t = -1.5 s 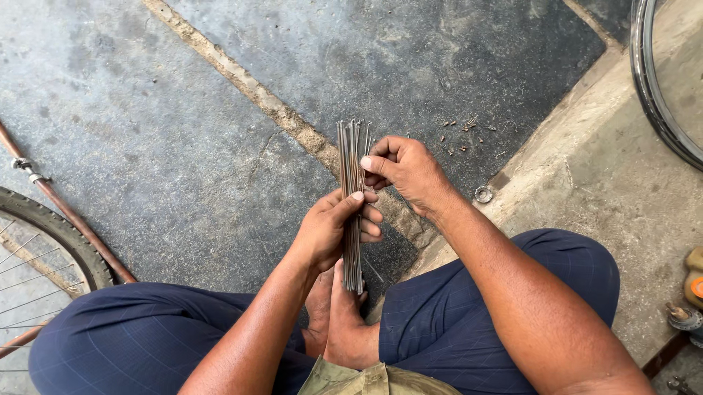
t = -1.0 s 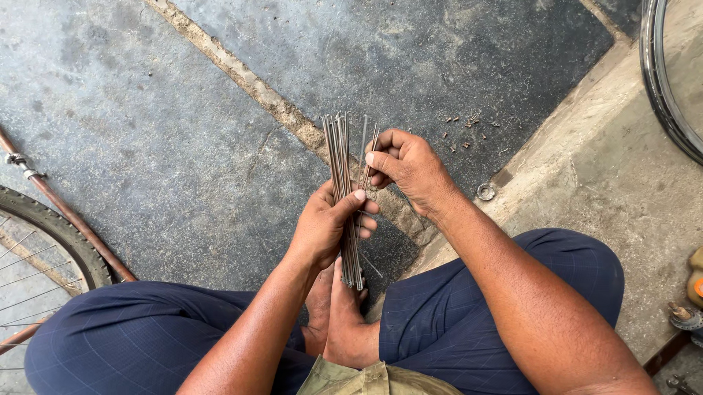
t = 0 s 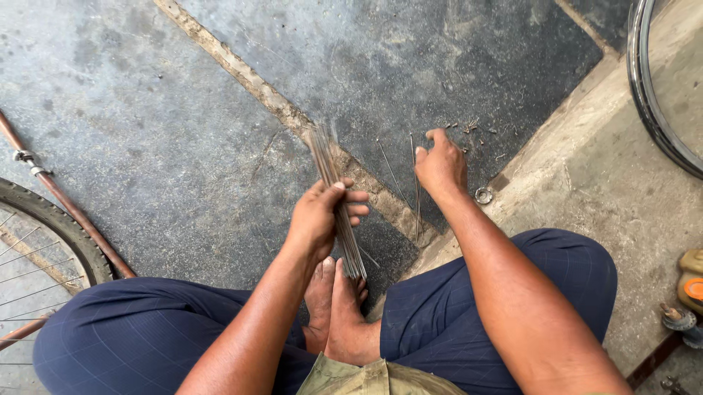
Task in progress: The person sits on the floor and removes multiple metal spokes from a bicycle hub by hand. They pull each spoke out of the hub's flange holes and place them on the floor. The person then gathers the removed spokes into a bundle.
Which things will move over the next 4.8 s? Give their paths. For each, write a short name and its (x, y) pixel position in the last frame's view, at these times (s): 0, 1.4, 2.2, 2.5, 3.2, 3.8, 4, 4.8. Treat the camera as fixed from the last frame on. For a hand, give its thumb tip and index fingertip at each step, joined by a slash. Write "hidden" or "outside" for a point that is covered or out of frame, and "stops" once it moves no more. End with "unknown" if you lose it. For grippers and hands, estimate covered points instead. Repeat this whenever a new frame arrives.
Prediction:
bundle of metal spokes: (338, 204) (362, 209) (353, 206) (350, 206) (364, 213) (363, 212) stops
single hooked metal spoke: hidden (416, 149) (418, 156) (419, 154) (422, 151) (420, 147) (448, 136) hidden
left hand: (339, 183)/(349, 180) (379, 206)/(380, 199) (366, 199)/(369, 197) (365, 198)/(367, 198) (378, 203)/(383, 203) (378, 205)/(381, 205) (375, 204)/(379, 202) (375, 203)/(372, 203)
right hand: (422, 148)/(429, 137) (429, 106)/(421, 106) (438, 127)/(431, 127) (418, 143)/(434, 131) (431, 109)/(424, 120) (428, 103)/(412, 113) (461, 81)/(444, 87) (585, 154)/(572, 145)

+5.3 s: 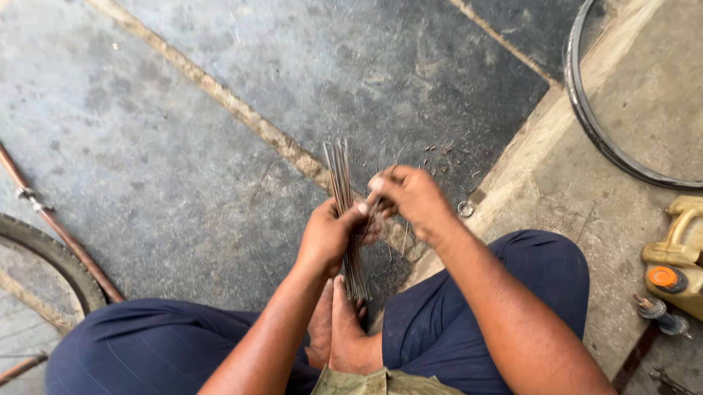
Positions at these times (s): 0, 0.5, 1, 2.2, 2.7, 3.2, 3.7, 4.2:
bundle of metal spokes: (346, 221) (353, 224) (348, 219) (339, 226) (340, 230) (355, 235) (359, 231) (337, 209)
pair of metal spokes: (376, 206) (412, 180) (432, 166) (428, 206) hidden hidden hidden hidden
left hand: (361, 206)/(363, 205) (359, 204)/(368, 207) (350, 198)/(361, 206) (369, 223)/(362, 223) (355, 213)/(355, 208) (366, 220)/(384, 212) (371, 221)/(386, 210) (335, 196)/(343, 195)
right hand: (374, 181)/(372, 184) (418, 144)/(417, 150) (444, 127)/(445, 131) (403, 174)/(393, 160) (612, 149)/(609, 130) (585, 191)/(595, 180) (377, 182)/(378, 182) (399, 166)/(397, 162)

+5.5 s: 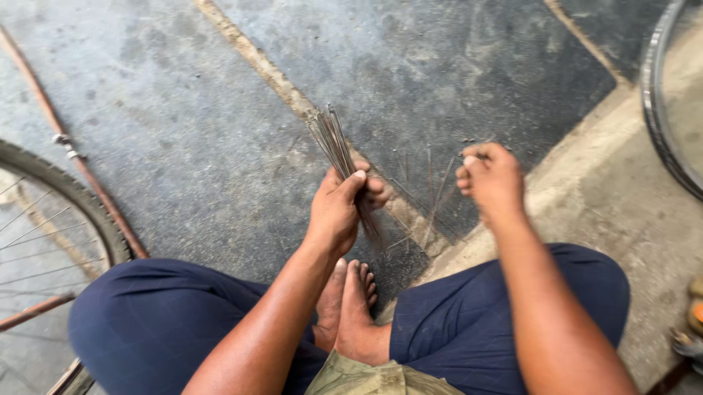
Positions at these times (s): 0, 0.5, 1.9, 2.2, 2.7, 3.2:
bundle of metal spokes: (349, 179) (357, 198) (378, 213) stops
bent metal spoke: (434, 214) (427, 229) hidden hidden hidden hidden
left hand: (358, 172)/(364, 165) (363, 177)/(373, 173) (394, 199)/(398, 196) (391, 195)/(399, 193) stops
right hand: (468, 160)/(464, 152) (437, 176)/(430, 171) (410, 170)/(413, 177) (414, 168)/(412, 174) (415, 169)/(414, 172) (407, 176)/(406, 174)

